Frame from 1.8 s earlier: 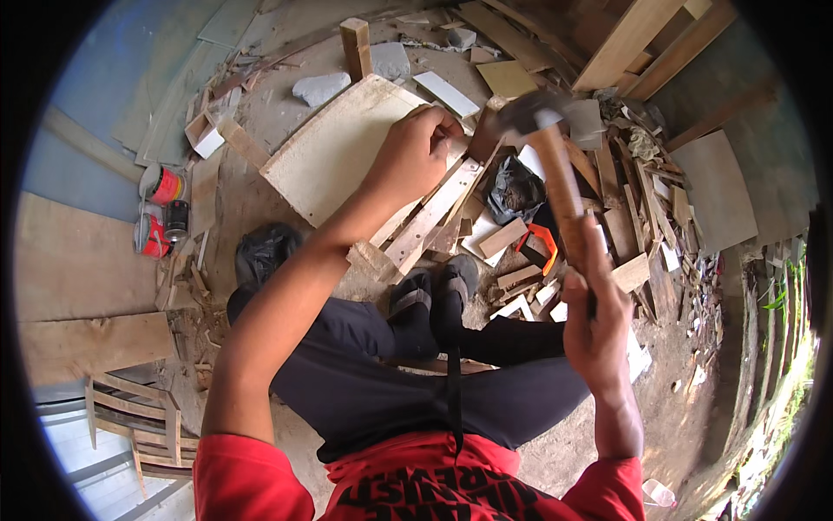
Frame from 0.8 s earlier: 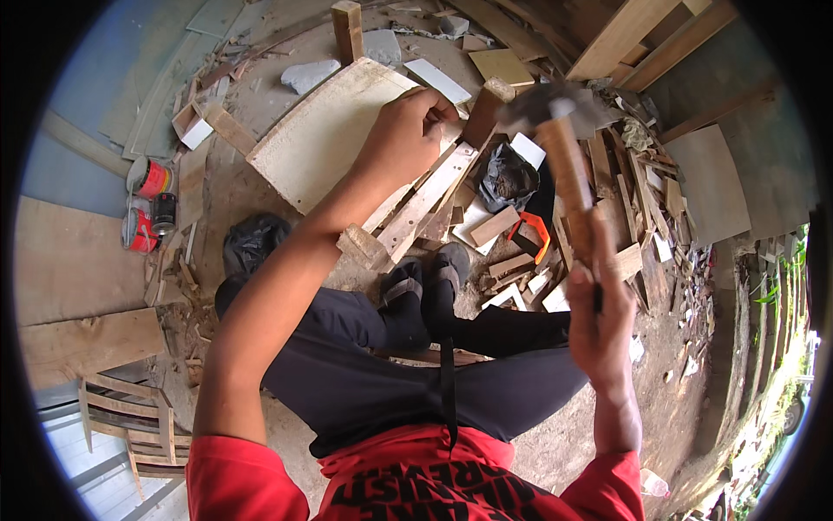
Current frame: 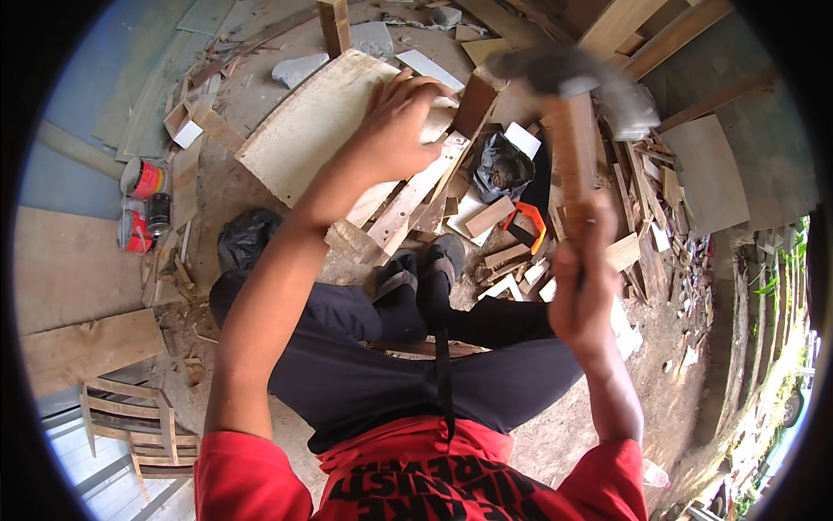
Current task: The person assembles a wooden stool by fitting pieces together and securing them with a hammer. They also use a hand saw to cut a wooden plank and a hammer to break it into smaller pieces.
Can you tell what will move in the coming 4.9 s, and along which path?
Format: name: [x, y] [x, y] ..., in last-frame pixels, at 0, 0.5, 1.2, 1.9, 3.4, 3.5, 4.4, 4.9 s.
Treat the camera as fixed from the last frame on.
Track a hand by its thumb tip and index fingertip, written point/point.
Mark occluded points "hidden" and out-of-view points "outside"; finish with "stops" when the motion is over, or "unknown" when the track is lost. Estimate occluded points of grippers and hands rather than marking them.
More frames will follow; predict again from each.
claw hammer with wooden handle: [574, 143] [643, 143] [502, 185] [547, 147] [518, 158] [515, 164] hidden hidden
wooden stool frame: [368, 154] [368, 154] [368, 154] [368, 154] [368, 154] [368, 154] [380, 161] [379, 105]
left hand: [434, 143]/[442, 92] [417, 164]/[428, 89] [419, 171]/[430, 95] [416, 171]/[426, 94] [447, 187]/[418, 88] [439, 138]/[416, 83] [200, 190]/[257, 219] [161, 232]/[184, 258]
right hand: [564, 246]/[594, 192] [590, 245]/[615, 189] [525, 271]/[537, 213] [556, 270]/[592, 192] [544, 263]/[562, 194] [536, 264]/[556, 201] [484, 248]/[499, 240] [547, 122]/[513, 134]

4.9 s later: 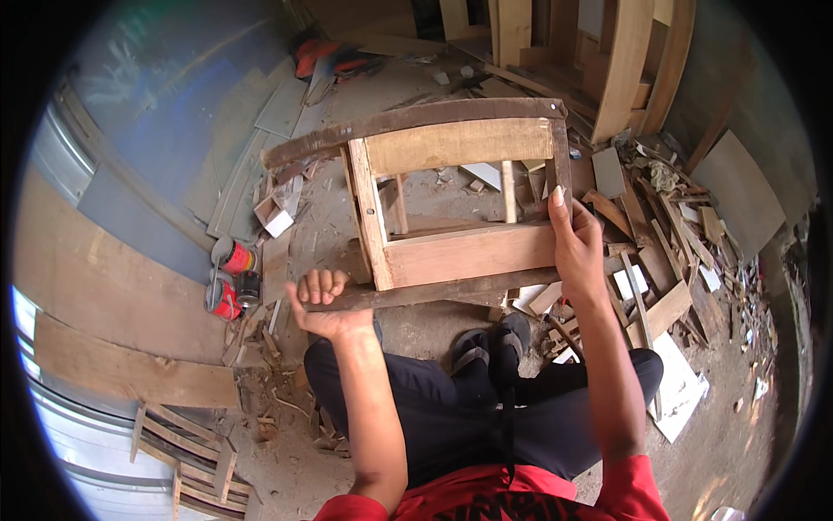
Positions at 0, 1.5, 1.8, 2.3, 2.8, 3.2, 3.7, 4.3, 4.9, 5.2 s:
wooden stool frame: [449, 202] [430, 219] [426, 220] [422, 195] [430, 211] [438, 211] [441, 220] stops
left hand: [284, 281]/[305, 301] [328, 222]/[336, 212] [321, 259]/[329, 246] [321, 249]/[338, 259] [332, 243]/[359, 256] [341, 231]/[352, 214] [346, 250]/[341, 244] [494, 336]/[487, 319] [499, 329]/[492, 311] [472, 301]/[440, 287]
right hand: [553, 195]/[539, 210] [512, 193]/[504, 192] [515, 228]/[483, 220] [528, 141]/[498, 167] [522, 191]/[489, 216] [512, 222]/[485, 219] [529, 266]/[526, 270] [613, 317]/[618, 317] [614, 295]/[620, 301] [579, 247]/[594, 241]

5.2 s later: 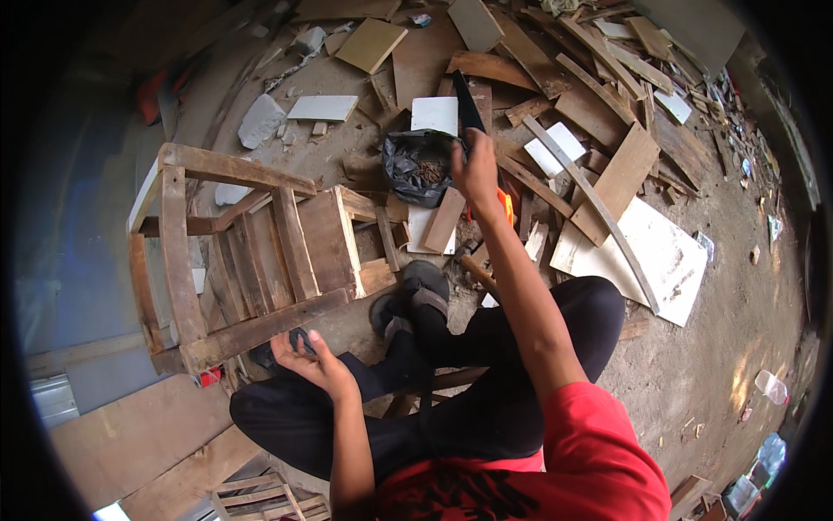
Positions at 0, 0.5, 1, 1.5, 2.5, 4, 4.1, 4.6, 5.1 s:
wooden stool frame: [247, 254] [247, 254] [249, 258] [243, 252] [244, 261] [226, 278] stops
black plastic bag of nails: [420, 165] [424, 155] [483, 94] [530, 130] stops
hand saw with orange handle: [474, 130] [474, 130] [474, 130] [462, 162] [493, 184] stops
small rectangular plywood panel: hidden hidden hidden hidden hidden [383, 227] [381, 232] [358, 318] [319, 313]
left hand: [310, 332]/[278, 332] [273, 330]/[236, 345] [269, 320]/[232, 339] [283, 309]/[240, 326] [308, 318]/[263, 321] [317, 335]/[279, 330] [316, 342]/[286, 335] [312, 338]/[327, 324] [284, 318]/[286, 302]
right hand: [452, 148]/[472, 129] [430, 193]/[433, 178] [501, 116]/[499, 92] [482, 168]/[482, 134] [406, 185]/[409, 166] [417, 280]/[418, 267] [412, 287]/[412, 271] [388, 326]/[385, 307] [346, 321]/[346, 304]

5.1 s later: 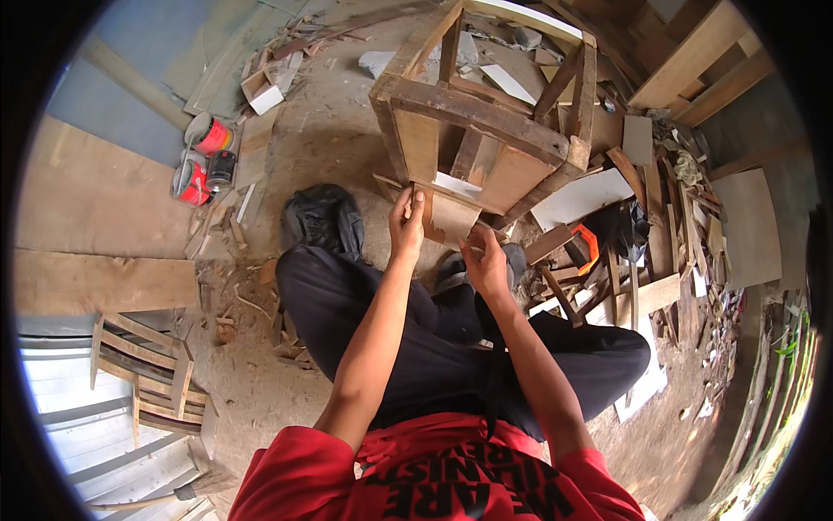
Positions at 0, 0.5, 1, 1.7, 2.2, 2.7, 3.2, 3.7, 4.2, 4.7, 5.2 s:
small rectangular plywood panel: [449, 218] [476, 232] [478, 230] [457, 209] [455, 207] [464, 212] [465, 210] [463, 211] [464, 215] [462, 211] [459, 208]
left hand: [422, 194]/[423, 185] [466, 236]/[478, 225] [471, 235]/[484, 222] [425, 194]/[423, 203] [423, 190]/[429, 205] [427, 190]/[423, 197] [431, 193]/[433, 198] [427, 189]/[433, 198] [425, 185]/[427, 195] [419, 186]/[424, 188] [415, 185]/[413, 186]
right hand: [463, 243]/[474, 231] [495, 242]/[482, 233] [490, 236]/[492, 230] [495, 219]/[479, 220] [492, 219]/[474, 218] [506, 225]/[494, 231] [505, 228]/[492, 228] stops

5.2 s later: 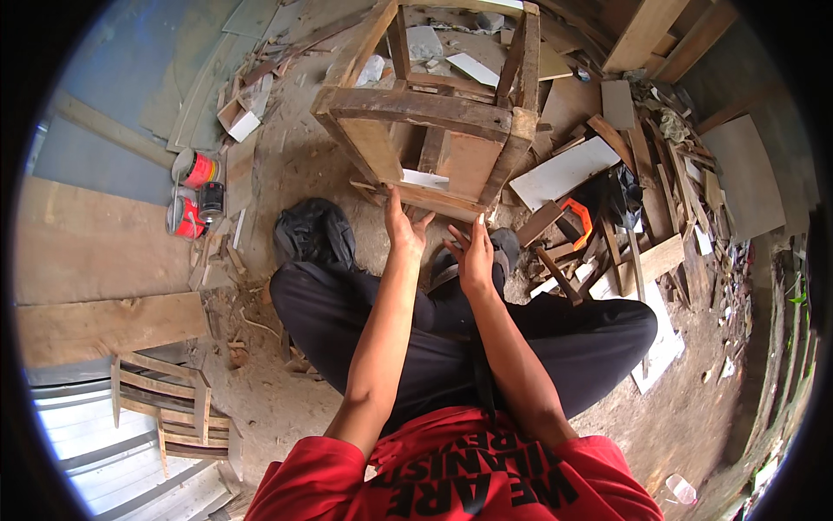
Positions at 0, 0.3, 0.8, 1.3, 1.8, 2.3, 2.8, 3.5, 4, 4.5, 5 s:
left hand: [391, 187]/[392, 188] [393, 188]/[389, 186] [397, 188]/[391, 187] [386, 191]/[386, 194] [396, 191]/[398, 194] [407, 190]/[413, 192] [401, 182]/[403, 181] [401, 195]/[411, 194] [394, 192]/[405, 192] [383, 195]/[409, 199] [390, 190]/[401, 189]

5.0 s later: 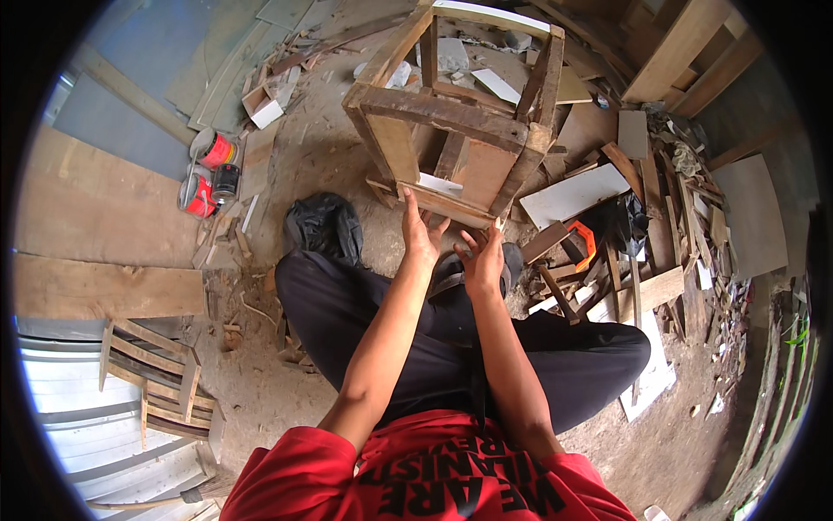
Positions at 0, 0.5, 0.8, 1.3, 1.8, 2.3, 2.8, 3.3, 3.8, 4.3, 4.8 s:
small rectangular plywood panel: [449, 207] [442, 205] [442, 204] [448, 188] [452, 175] [443, 167] [442, 169] [460, 168] [460, 169] [456, 167] [439, 162]
left hand: [404, 191]/[415, 194] [399, 189]/[413, 193] [419, 191]/[424, 191] [421, 174]/[425, 179] [429, 169]/[416, 170] [451, 173]/[381, 148] [474, 184]/[393, 145] [491, 186]/[407, 144] [471, 176]/[409, 144] [465, 170]/[404, 141] [447, 165]/[387, 137]
right hand: [498, 224]/[484, 222] [486, 225]/[480, 226] [491, 227]/[483, 227] [490, 231]/[498, 219] [480, 233]/[511, 212] [488, 232]/[514, 209] [470, 228]/[484, 210] [475, 235]/[495, 209] [472, 233]/[498, 207] [468, 236]/[499, 205] [451, 237]/[482, 198]

